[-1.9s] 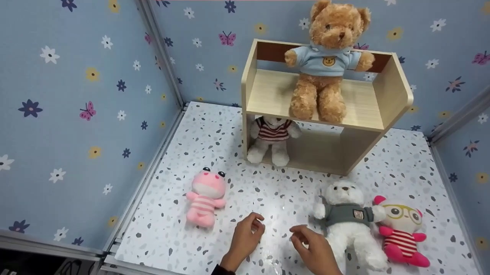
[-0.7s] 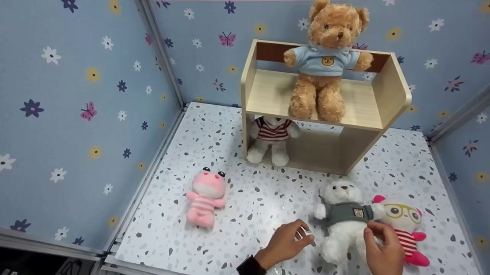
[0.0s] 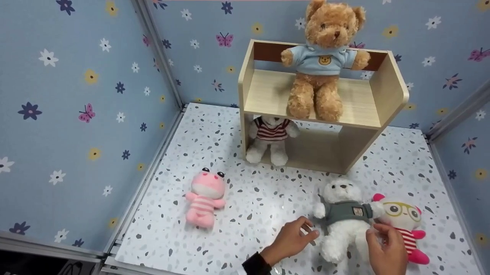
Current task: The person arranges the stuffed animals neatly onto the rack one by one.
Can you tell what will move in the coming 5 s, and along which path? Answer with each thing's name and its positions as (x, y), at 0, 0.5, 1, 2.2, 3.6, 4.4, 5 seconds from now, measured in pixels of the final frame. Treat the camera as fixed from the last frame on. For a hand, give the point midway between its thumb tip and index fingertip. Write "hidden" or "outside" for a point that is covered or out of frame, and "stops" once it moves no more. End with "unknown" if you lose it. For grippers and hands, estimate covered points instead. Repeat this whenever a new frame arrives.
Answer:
white teddy bear in green shirt: (346, 213) (346, 213) (346, 213) (345, 218) (341, 218) (342, 219) (338, 219)
left hand: (310, 226) (312, 228) (318, 230) (321, 245) (318, 245) (317, 245) (316, 237)
right hand: (366, 224) (360, 226) (356, 227) (350, 235) (346, 233) (347, 236) (344, 230)

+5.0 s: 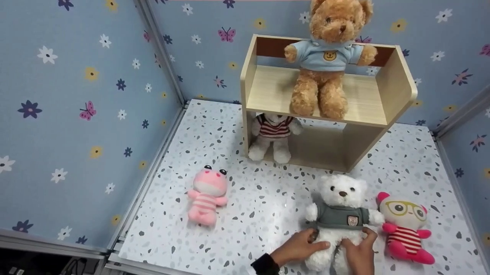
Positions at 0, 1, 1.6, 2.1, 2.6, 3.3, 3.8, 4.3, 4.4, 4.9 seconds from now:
left hand: (318, 236) (317, 230) (319, 229) (316, 228) (315, 225) (313, 225) (311, 222) (308, 217) (307, 216) (302, 215)
right hand: (348, 229) (335, 222) (332, 216) (333, 216) (323, 210) (330, 213) (331, 214) (331, 211) (330, 212) (328, 214)

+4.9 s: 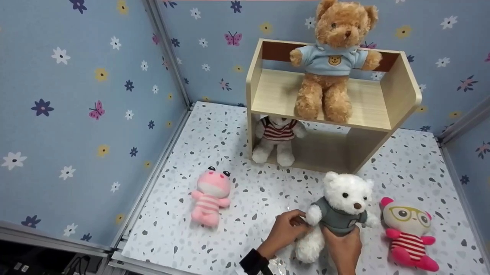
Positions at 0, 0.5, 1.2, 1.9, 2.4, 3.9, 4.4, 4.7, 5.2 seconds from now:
white teddy bear in green shirt: (341, 217) (338, 217) (339, 215) (337, 208) (335, 201) (335, 198) (336, 197) (337, 195) (338, 189)
left hand: (305, 218) (299, 212) (287, 195) (271, 170) (266, 156) (243, 89) (247, 79) stops
right hand: (331, 218) (329, 218) (331, 215) (329, 209) (327, 201) (326, 199) (328, 197) (328, 195) (328, 189)

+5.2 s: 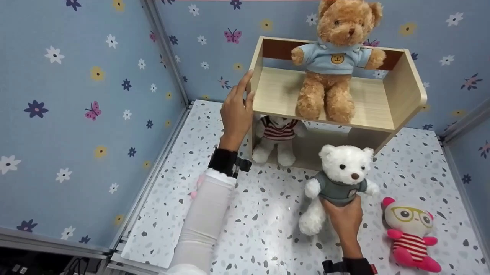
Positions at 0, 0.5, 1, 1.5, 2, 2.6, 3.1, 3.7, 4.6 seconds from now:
white teddy bear in green shirt: (339, 189) (340, 181) (339, 176) (338, 169) (338, 164) (336, 157) (336, 152) (333, 146) (330, 143)
right hand: (329, 190) (330, 181) (329, 177) (327, 169) (326, 159) (324, 153) (329, 152) (331, 150) (326, 149)

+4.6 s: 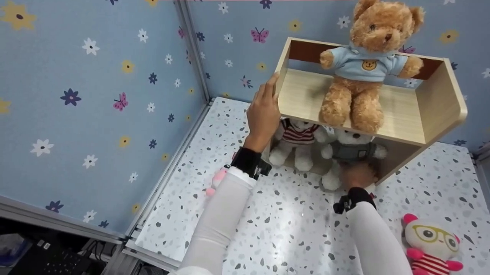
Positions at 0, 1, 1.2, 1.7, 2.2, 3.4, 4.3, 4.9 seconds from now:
pink striped plush hippo: (217, 181) (217, 181) (217, 181) (217, 181) (217, 181) (217, 181) (217, 181) (223, 194)
left hand: (271, 83) (271, 82) (271, 82) (271, 82) (271, 82) (264, 119) (266, 218) (217, 196)
right hand: (346, 157) (349, 152) (345, 156) (336, 165) (335, 168) (321, 232) (314, 229) (312, 223)

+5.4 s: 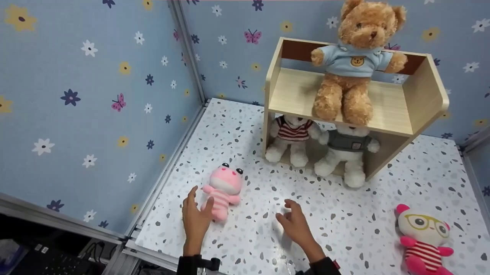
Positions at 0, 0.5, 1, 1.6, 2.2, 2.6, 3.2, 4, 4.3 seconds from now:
pink striped plush hippo: (222, 192) (225, 193) (231, 195) (238, 200) (245, 202) (249, 204) (257, 203) (265, 200) (267, 199)
left hand: (199, 188) (201, 188) (214, 196) (223, 201) (230, 202) (235, 204) (244, 205) (251, 201) (253, 199)
right hand: (275, 203) (242, 199) (243, 196) (240, 199) (239, 208) (244, 209) (253, 211) (261, 208) (262, 206)

